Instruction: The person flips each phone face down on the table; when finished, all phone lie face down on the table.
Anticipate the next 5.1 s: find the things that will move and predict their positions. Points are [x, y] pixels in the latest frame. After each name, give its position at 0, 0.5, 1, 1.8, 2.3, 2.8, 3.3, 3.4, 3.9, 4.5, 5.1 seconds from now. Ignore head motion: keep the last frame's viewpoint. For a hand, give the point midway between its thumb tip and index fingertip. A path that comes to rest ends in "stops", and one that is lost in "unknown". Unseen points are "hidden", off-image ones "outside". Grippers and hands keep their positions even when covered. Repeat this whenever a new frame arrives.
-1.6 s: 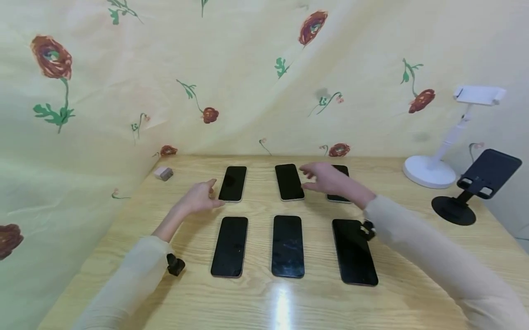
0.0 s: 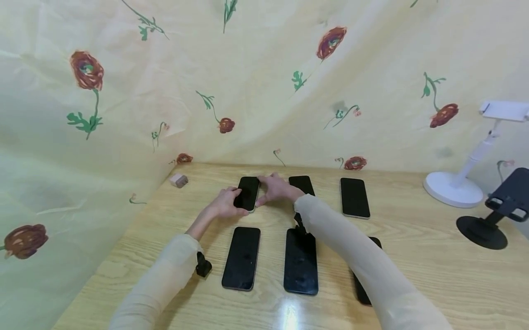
white smartphone with black screen: [246, 193] [246, 193] [245, 191] [245, 188] [245, 188] [242, 190] [240, 190] [240, 190] [238, 191] stops
left hand: [253, 200] [252, 199] [253, 197] [253, 192] [253, 189] [249, 189] [247, 188] [247, 188] [244, 189] [240, 190] [236, 191]
right hand: [264, 190] [263, 189] [261, 186] [256, 180] [254, 180] [250, 183] [248, 184] [247, 185] [247, 190] [246, 195] [248, 197]

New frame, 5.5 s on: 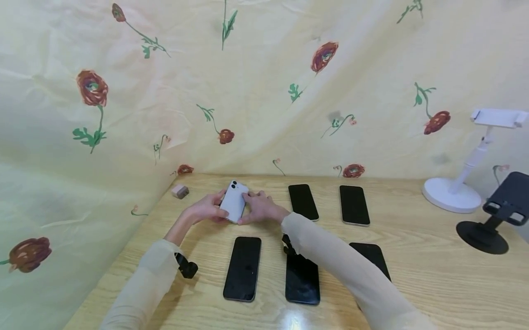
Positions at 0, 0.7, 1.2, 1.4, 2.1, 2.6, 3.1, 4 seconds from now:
left hand: [236, 202] [237, 209] [236, 211] [236, 212] [226, 204] [285, 204] [306, 208] [309, 210]
right hand: [248, 207] [247, 207] [247, 208] [248, 208] [310, 190] [327, 195] [321, 198] [321, 199]

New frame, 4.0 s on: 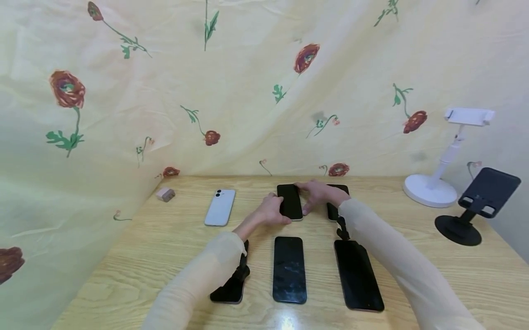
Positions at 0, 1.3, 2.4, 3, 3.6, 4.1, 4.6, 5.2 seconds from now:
white smartphone with black screen: [290, 202] [290, 199] [286, 195] [284, 196] [282, 196] [278, 196] [276, 198] [277, 201]
left hand: [296, 209] [295, 208] [295, 203] [295, 197] [292, 193] [288, 193] [285, 194] [279, 200]
right hand: [307, 198] [307, 193] [299, 189] [296, 188] [291, 186] [287, 186] [283, 189] [284, 198]

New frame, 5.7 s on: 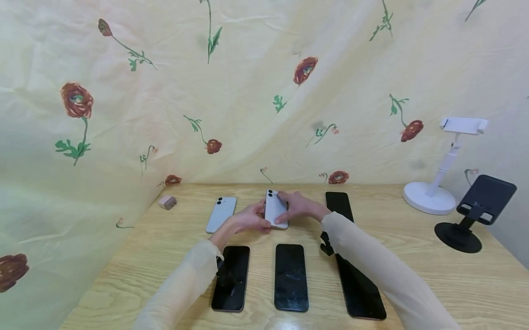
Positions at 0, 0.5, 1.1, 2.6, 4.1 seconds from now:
left hand: [278, 211] [281, 217] [282, 220] [333, 216] [347, 219]
right hand: [284, 206] [284, 208] [285, 209] [360, 206] [356, 208]

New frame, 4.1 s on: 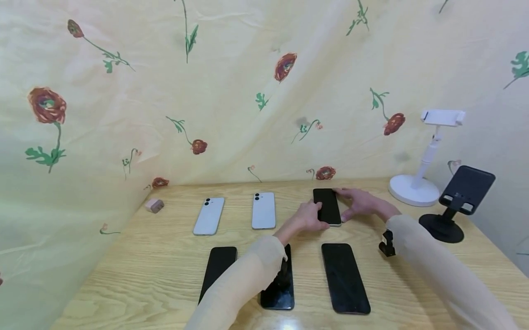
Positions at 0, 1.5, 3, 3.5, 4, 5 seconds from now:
white smartphone with black screen: [327, 207] [323, 200] [318, 198] [315, 198] [312, 200] [308, 203]
left hand: [334, 215] [335, 206] [330, 196] [326, 196] [322, 198] [313, 202]
right hand: [344, 204] [340, 194] [329, 190] [325, 189] [320, 193] [320, 204]

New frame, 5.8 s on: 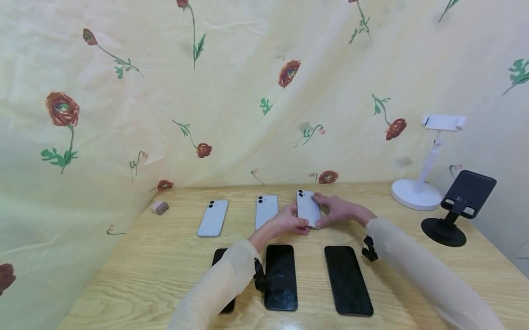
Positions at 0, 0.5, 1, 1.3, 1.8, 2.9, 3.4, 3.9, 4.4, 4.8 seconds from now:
left hand: [317, 215] [316, 220] [313, 221] [312, 223] [307, 218] [224, 289] stops
right hand: [322, 210] [321, 210] [321, 211] [321, 212] [320, 212] [255, 255] [245, 264] [241, 267] stops

